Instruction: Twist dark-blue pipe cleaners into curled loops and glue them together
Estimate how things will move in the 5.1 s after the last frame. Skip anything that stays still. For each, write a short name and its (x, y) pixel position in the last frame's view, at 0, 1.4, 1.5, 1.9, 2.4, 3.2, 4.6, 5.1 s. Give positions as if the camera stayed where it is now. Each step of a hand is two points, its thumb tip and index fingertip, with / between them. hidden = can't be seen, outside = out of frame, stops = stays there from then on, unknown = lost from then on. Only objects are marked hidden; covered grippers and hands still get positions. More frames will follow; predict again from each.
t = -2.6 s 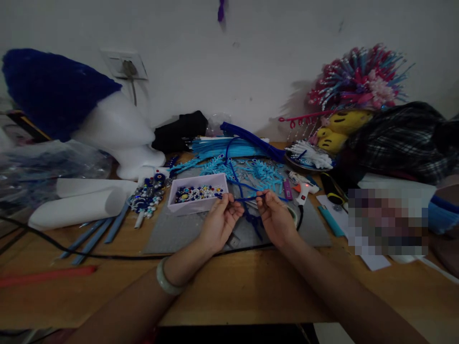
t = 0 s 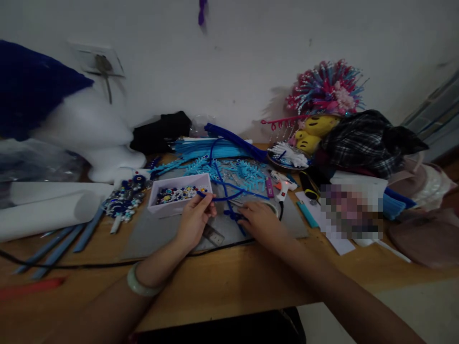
dark-blue pipe cleaner: (221, 199) (233, 199) (233, 199) (234, 201) (240, 221) (235, 234) (221, 230) (225, 220)
curled dark-blue pipe cleaner piece: (236, 217) (227, 208) (227, 208) (228, 208) (227, 223) (227, 226) (232, 203) (238, 196)
left hand: (213, 197)/(213, 197) (221, 200)/(220, 198) (221, 200)/(219, 198) (220, 200)/(218, 198) (227, 209)/(225, 208) (230, 213)/(228, 207) (230, 211)/(226, 213) (226, 217)/(234, 202)
right hand: (240, 222)/(235, 215) (236, 198)/(239, 198) (236, 198)/(240, 198) (234, 200)/(238, 202) (231, 208)/(229, 219) (226, 220)/(232, 222) (230, 210)/(234, 216) (236, 200)/(238, 205)

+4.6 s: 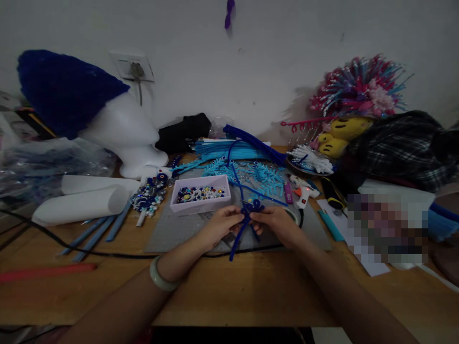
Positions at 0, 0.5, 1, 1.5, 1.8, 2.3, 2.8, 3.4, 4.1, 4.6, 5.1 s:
dark-blue pipe cleaner: (239, 235) (243, 225) (240, 216) (231, 204) (234, 206) (232, 204) (234, 206) (235, 211) (234, 211) stops
left hand: (248, 216)/(243, 217) (244, 222)/(253, 207) (246, 217)/(250, 214) (242, 207)/(241, 205) (243, 210)/(243, 207) (241, 207)/(240, 206) (242, 206)/(241, 206) (246, 212)/(244, 212) (246, 212)/(245, 217) (244, 211)/(244, 208) (243, 209)/(242, 209)
right hand: (248, 214)/(252, 222) (255, 205)/(256, 210) (251, 208)/(251, 213) (256, 204)/(253, 204) (257, 206)/(256, 206) (255, 207)/(256, 206) (259, 202)/(260, 203) (257, 203)/(259, 203) (258, 203)/(259, 203) (256, 205)/(257, 207) (271, 195)/(265, 199)

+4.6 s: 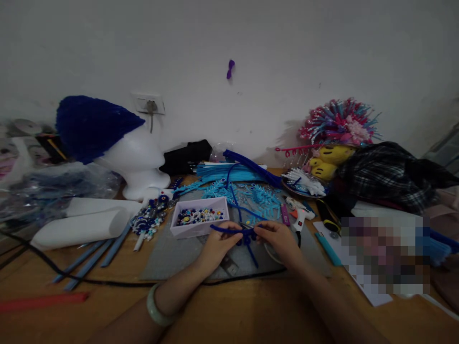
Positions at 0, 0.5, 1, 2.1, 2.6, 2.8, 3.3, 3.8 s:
right hand: (253, 227)/(254, 229) (267, 217)/(262, 221) (417, 260)/(402, 255) (422, 273)/(405, 267) (418, 272)/(399, 262) (419, 271)/(399, 263) (419, 274)/(402, 269) (420, 273)/(402, 267)

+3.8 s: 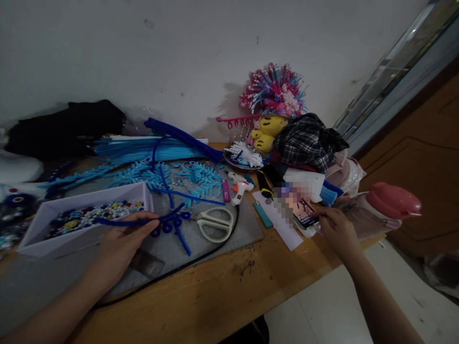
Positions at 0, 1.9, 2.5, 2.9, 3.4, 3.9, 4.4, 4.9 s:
dark-blue pipe cleaner: (143, 223) (139, 227) (145, 226) (144, 227) (148, 227) (151, 228) (147, 228) (146, 229)
left hand: (162, 220)/(156, 220) (162, 224)/(159, 221) (162, 224)/(160, 222) (164, 225)/(164, 223) (165, 225)/(165, 224) (170, 226)/(170, 225) (168, 224)/(167, 225) (166, 226)/(164, 227)
right hand: (321, 217)/(312, 215) (161, 231)/(163, 233) (185, 216)/(187, 220) (176, 224)/(178, 220) (175, 224)/(178, 218) (177, 222)/(180, 218) (183, 215)/(185, 218) (185, 213)/(187, 220)

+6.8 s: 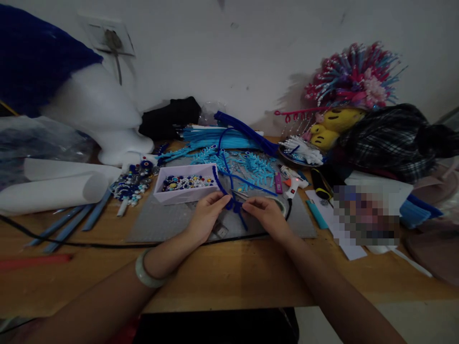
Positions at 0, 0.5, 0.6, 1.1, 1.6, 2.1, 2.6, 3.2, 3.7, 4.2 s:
dark-blue pipe cleaner: (224, 191) (224, 192) (223, 190) (219, 189) (219, 190) (220, 189) (225, 193) (223, 193) (221, 192) (212, 192)
left hand: (230, 197)/(229, 201) (231, 197)/(230, 201) (230, 196)/(230, 199) (227, 196)/(229, 192) (227, 196)/(230, 193) (228, 197)/(231, 196) (233, 200)/(232, 205) (232, 198)/(232, 204) (230, 196)/(230, 200) (224, 194)/(225, 191)
right hand: (242, 205)/(243, 209) (243, 205)/(244, 211) (244, 204)/(244, 205) (249, 204)/(249, 197) (250, 199)/(250, 202) (248, 204)/(247, 203) (248, 212)/(244, 211) (247, 210)/(239, 206) (246, 204)/(242, 208) (268, 193)/(271, 205)

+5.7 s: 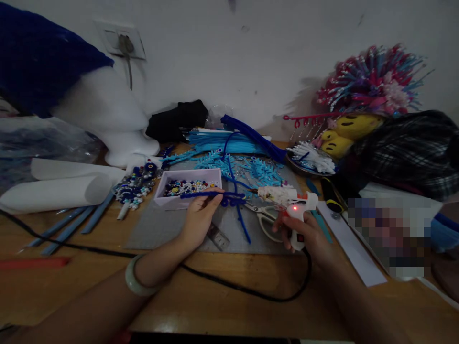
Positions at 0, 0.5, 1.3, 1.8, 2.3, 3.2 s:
dark-blue pipe cleaner: (210, 194) (210, 195) (210, 194) (210, 193) (209, 193) (235, 207)
curled dark-blue pipe cleaner piece: (234, 202) (234, 202) (234, 203) (234, 204) (234, 204) (254, 226)
white hot glue gun: (291, 204) (289, 205) (298, 199) (307, 196) (318, 189) (278, 202)
small magenta packet: (286, 193) (286, 193) (286, 193) (286, 193) (288, 181) (251, 196)
right hand: (281, 217)/(277, 229) (279, 220)/(282, 239) (287, 209)/(286, 220) (298, 200)/(305, 216) (313, 192)/(312, 206) (283, 204)/(283, 228)

